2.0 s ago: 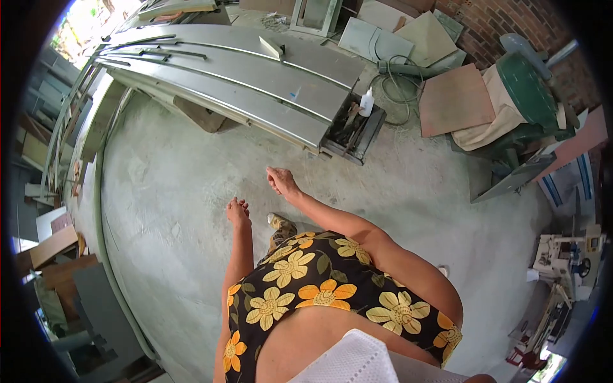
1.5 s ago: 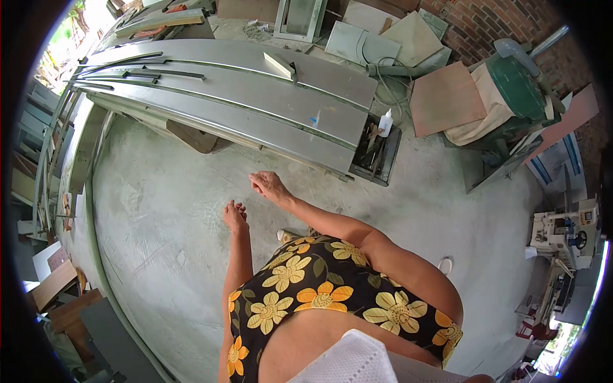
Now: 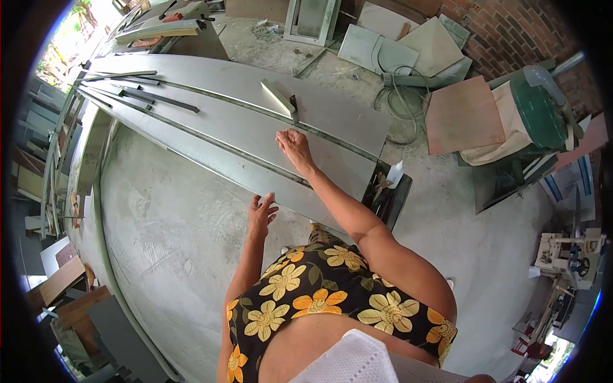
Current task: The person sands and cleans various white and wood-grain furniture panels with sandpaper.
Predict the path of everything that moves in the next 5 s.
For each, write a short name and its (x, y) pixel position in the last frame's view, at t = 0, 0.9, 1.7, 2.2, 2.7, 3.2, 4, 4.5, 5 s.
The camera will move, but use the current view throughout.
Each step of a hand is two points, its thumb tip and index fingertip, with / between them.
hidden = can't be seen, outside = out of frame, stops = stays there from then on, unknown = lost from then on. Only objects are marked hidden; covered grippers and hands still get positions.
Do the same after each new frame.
left hand: (271, 195)/(266, 194) (267, 196)/(265, 197) (266, 196)/(260, 195) (268, 196)/(265, 194) (265, 194)/(261, 192) (253, 190)/(254, 196) (251, 197)/(244, 206) (252, 173)/(237, 192) (326, 53)/(307, 56)
right hand: (278, 132)/(279, 141) (269, 146)/(273, 149) (264, 151)/(269, 153) (261, 152)/(267, 152) (312, 200)/(312, 199) (448, 206)/(444, 208) (433, 115)/(429, 121) (423, 82)/(421, 86) (396, 58)/(395, 61)

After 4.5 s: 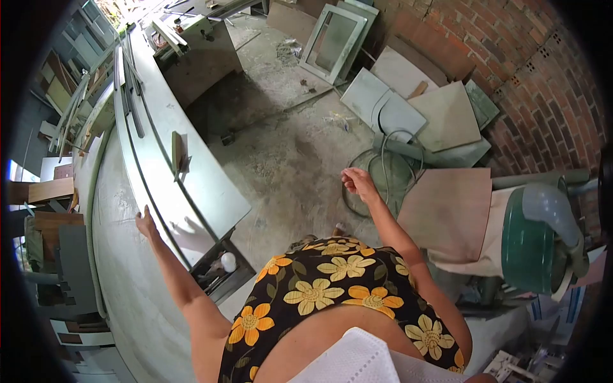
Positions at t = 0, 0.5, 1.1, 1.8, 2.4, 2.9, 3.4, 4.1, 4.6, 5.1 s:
brown sandpaper piece: hidden hidden (212, 2) (212, 2) (212, 2) outside outside outside outside (327, 20)
left hand: (146, 205)/(138, 213) (167, 140)/(159, 139) (195, 70)/(191, 70) (238, 10)/(234, 11) outside (216, 6)/(215, 1) outside outside (317, 2)/(320, 6) (315, 16)/(315, 17)
right hand: (346, 171)/(343, 175) (344, 127)/(342, 131) (336, 87)/(336, 90) (333, 47)/(333, 48) (332, 49)/(332, 50) (302, 37)/(303, 39) (304, 34)/(304, 37) outside outside/(324, 2) (331, 22)/(333, 25)

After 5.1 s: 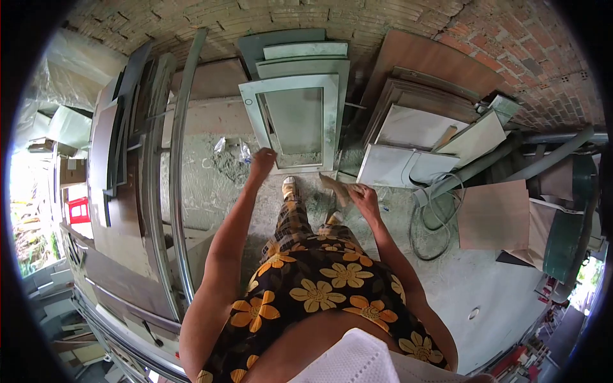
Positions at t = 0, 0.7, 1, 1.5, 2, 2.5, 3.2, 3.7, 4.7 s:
brown sandpaper piece: (338, 189) (315, 171) (313, 149) (264, 96) (257, 102) (288, 69) (220, 110) (340, 87) (320, 99)
white framed cabinet door with glass pane: (292, 123) (297, 121) (296, 124) (292, 131) (296, 137) (292, 138) (294, 137) (294, 137) (291, 143)
left hand: (275, 155)/(274, 154) (245, 90)/(246, 76) (242, 91)/(245, 86) (238, 108)/(236, 100) (238, 120)/(235, 115) (238, 118)/(236, 112) (217, 114)/(225, 114) (235, 117)/(233, 110) (250, 126)/(244, 119)
right hand: (350, 190)/(350, 185) (325, 178)/(325, 172) (323, 161)/(323, 151) (274, 114)/(269, 100) (264, 123)/(258, 110) (296, 82)/(291, 70) (228, 124)/(221, 115) (343, 100)/(341, 86) (324, 118)/(320, 102)

